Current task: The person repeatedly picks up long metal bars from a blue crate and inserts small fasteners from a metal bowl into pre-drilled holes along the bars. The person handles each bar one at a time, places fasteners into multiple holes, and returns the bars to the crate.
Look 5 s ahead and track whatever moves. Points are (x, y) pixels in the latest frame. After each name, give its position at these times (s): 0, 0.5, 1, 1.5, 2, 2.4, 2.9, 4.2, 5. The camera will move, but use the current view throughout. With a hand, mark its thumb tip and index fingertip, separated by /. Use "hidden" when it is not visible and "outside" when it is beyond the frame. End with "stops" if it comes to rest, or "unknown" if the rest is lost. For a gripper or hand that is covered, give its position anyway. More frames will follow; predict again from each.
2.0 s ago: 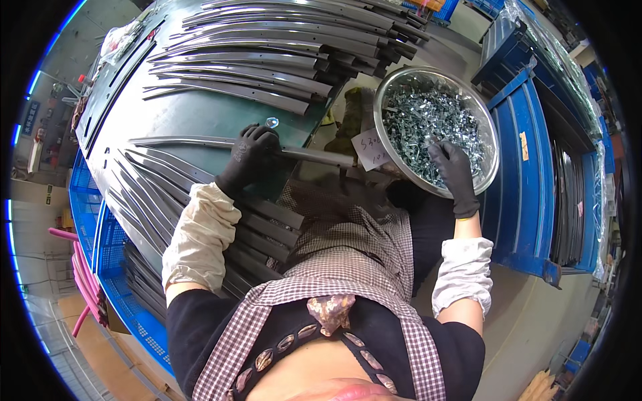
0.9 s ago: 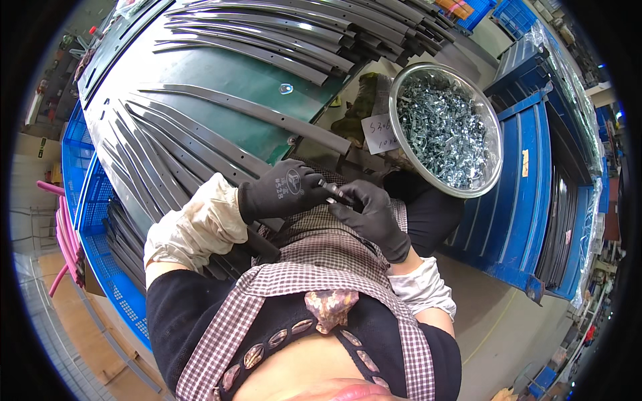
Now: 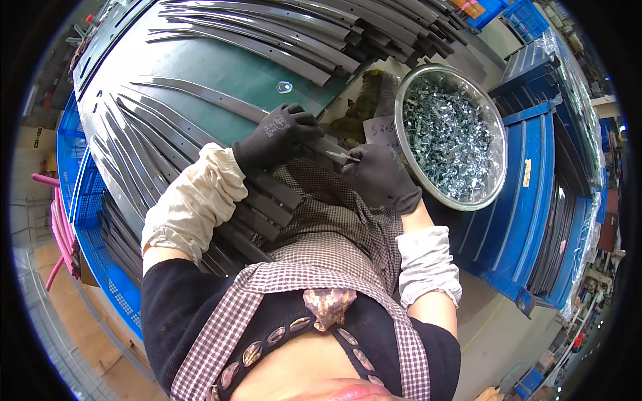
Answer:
long curved dark metal bar: (246, 109) (246, 110) (246, 111) (240, 109) (222, 127) stops
long curved dark metal bar: (246, 42) (246, 42) (246, 42) (246, 42) (246, 42) (239, 57) (242, 91) (249, 97) (254, 99)
small metal insertion tool: (343, 157) (362, 167) (349, 166) (397, 156) (438, 149) (465, 144) (392, 160) (365, 151) (359, 144)
left hand: (307, 155)/(320, 133) (305, 155)/(319, 132) (304, 151)/(319, 134) (310, 149)/(319, 133) (264, 106)/(262, 98) (294, 90)/(296, 72) (319, 155)/(326, 134) (309, 136)/(322, 116) (311, 132)/(321, 121)
right hand: (344, 169)/(347, 163) (367, 177)/(369, 180) (351, 173)/(361, 174) (411, 165)/(415, 164) (435, 154)/(442, 147) (457, 139)/(453, 139) (382, 173)/(381, 155) (349, 159)/(357, 150) (345, 149)/(345, 150)

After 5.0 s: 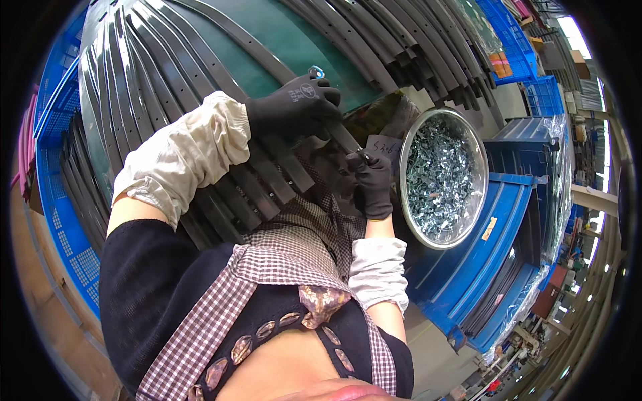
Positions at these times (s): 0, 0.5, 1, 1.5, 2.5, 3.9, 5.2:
long curved dark metal bar: (281, 72) (277, 70) (273, 67) (273, 71) (221, 81) hidden hidden
bundle of curved dark metal bars: (171, 100) (171, 100) (171, 100) (171, 100) (164, 134) (99, 184) (78, 174)
small metal insertion tool: (362, 156) (358, 169) (356, 162) (407, 195) hidden hidden hidden
left hand: (321, 127)/(336, 121) (316, 126)/(334, 118) (317, 132)/(332, 121) (320, 130)/(334, 119) (249, 163)/(248, 151) (94, 182)/(101, 162) (138, 178)/(114, 172)
right hand: (347, 157)/(346, 157) (356, 178)/(355, 180) (352, 167)/(357, 159) (403, 194)/(405, 192) (391, 188)/(406, 173) (131, 182)/(147, 118) (102, 230)/(95, 219)

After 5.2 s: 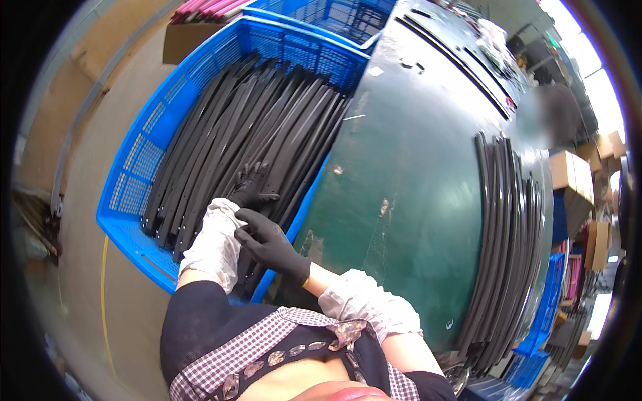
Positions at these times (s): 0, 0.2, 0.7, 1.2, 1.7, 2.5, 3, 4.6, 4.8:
bundle of curved dark metal bars: (269, 155) (340, 274) stops
bunch of curved dark metal bars: (497, 241) (497, 241) (497, 241) (497, 241) (497, 241) (472, 270) (449, 266) (458, 246) (458, 246)
long curved dark metal bar: hidden hidden hidden hidden hidden hidden (453, 267) (443, 289) (438, 300)
small metal insertion tool: hidden hidden hidden hidden hidden hidden hidden outside (411, 393)
left hand: (272, 199)/(261, 164) (266, 190)/(258, 156) (305, 93)/(299, 78) (450, 216)/(459, 204) (478, 263)/(492, 255) (492, 293)/(501, 282) (470, 300)/(478, 285) (419, 327)/(437, 323) (415, 335)/(429, 334)
right hand: (237, 233)/(238, 211) (286, 261)/(288, 239) (387, 332)/(396, 324) (387, 342)/(396, 333) (427, 386)/(426, 386) (418, 388)/(426, 385) (426, 394)/(432, 391) outside/(417, 400) (410, 396)/(405, 394)

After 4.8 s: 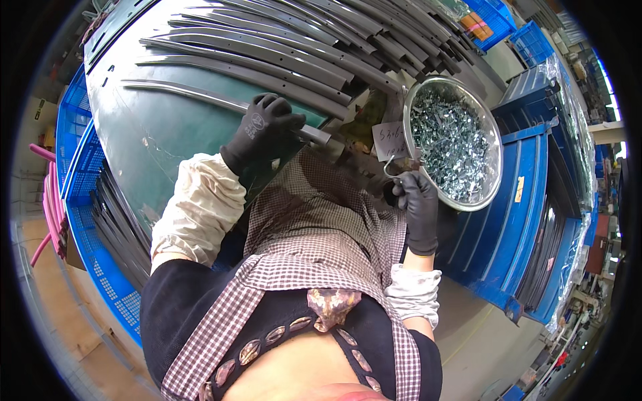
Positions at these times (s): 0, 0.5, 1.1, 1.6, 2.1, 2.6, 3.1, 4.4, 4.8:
long curved dark metal bar: (229, 104) (241, 109) (241, 109) (241, 109) (240, 108) (241, 109) (237, 112) (209, 140) (209, 140)
long curved dark metal bar: (246, 74) (246, 74) (246, 74) (246, 74) (246, 74) (246, 74) (246, 74) (242, 114) (247, 115)
small metal insertion tool: (401, 170) (354, 176) (336, 186) (339, 173) (339, 148) (349, 165) (342, 166) (455, 156) (340, 185)
left hand: (295, 135)/(300, 117) (322, 207)/(337, 185) (313, 200)/(319, 193) (308, 186)/(326, 170) (295, 145)/(305, 127) (292, 145)/(304, 125) (292, 151)/(302, 133) (284, 153)/(290, 133) (318, 216)/(334, 203)
right hand: (405, 174)/(398, 179) (347, 191)/(342, 201) (328, 213)/(334, 175) (336, 193)/(342, 165) (335, 157)/(332, 144) (363, 175)/(366, 173) (349, 171)/(358, 174) (446, 164)/(443, 159) (326, 209)/(319, 199)

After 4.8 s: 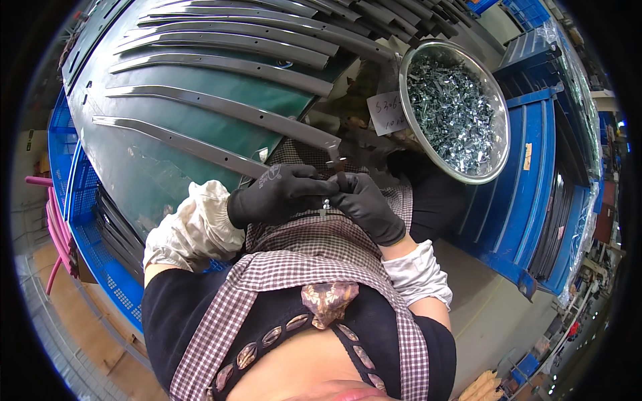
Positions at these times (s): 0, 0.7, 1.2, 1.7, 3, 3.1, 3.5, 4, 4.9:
long curved dark metal bar: (226, 106) (226, 106) (226, 106) (226, 105) (195, 126) stops
long curved dark metal bar: (223, 62) (223, 62) (223, 62) (223, 62) (219, 63) (221, 71) (228, 92) (233, 95) (234, 92)
small metal insertion tool: (337, 168) (344, 167) (338, 156) (359, 149) hidden hidden (466, 128) (333, 197) (344, 142)
left hand: (316, 205)/(332, 190) (311, 183)/(334, 172) (287, 145)/(301, 120) (287, 144)/(299, 118) (263, 84)/(273, 63) (267, 91)/(276, 74) (277, 119)/(286, 97) (324, 188)/(328, 175) (297, 128)/(310, 108)
right hand: (324, 196)/(315, 185) (330, 195)/(325, 179) (349, 162)/(345, 142) (366, 159)/(373, 163) (447, 138)/(455, 131) (452, 136)/(456, 134) (463, 135)/(462, 135) (342, 193)/(337, 169) (348, 147)/(352, 126)

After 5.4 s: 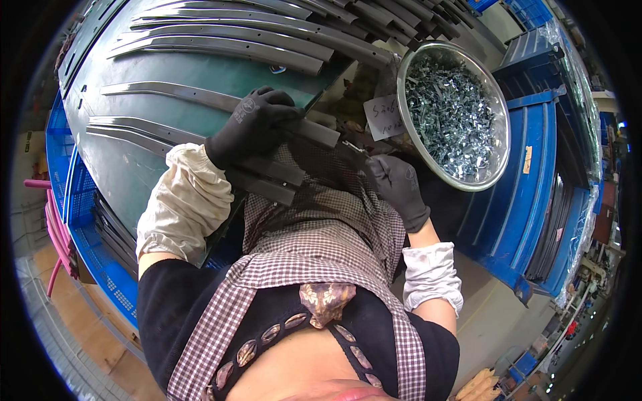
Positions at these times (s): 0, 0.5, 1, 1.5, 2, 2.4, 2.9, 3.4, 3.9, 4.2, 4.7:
long curved dark metal bar: (224, 102) (220, 105) (183, 138) (174, 148) stops
long curved dark metal bar: (221, 44) (221, 44) (221, 44) (208, 48) (220, 99) stops
small metal insertion tool: (356, 149) (344, 151) (392, 143) (434, 138) (469, 135) (340, 189) (336, 177) (359, 149) (357, 152) (345, 143) (356, 147)
left hand: (288, 135)/(300, 115) (284, 135)/(299, 117) (240, 151)/(244, 130) (255, 64)/(263, 44) (280, 133)/(285, 108) (313, 203)/(320, 190) (305, 200)/(319, 191) (276, 129)/(286, 100) (281, 131)/(288, 108) stops
right hand: (369, 162)/(370, 161) (348, 157)/(356, 156) (428, 143)/(435, 142) (446, 145)/(451, 138) (454, 136)/(454, 139) (325, 198)/(330, 179) (328, 208)/(330, 174) (347, 169)/(354, 146) (351, 166)/(360, 139) (340, 154)/(344, 134) (365, 161)/(364, 156)

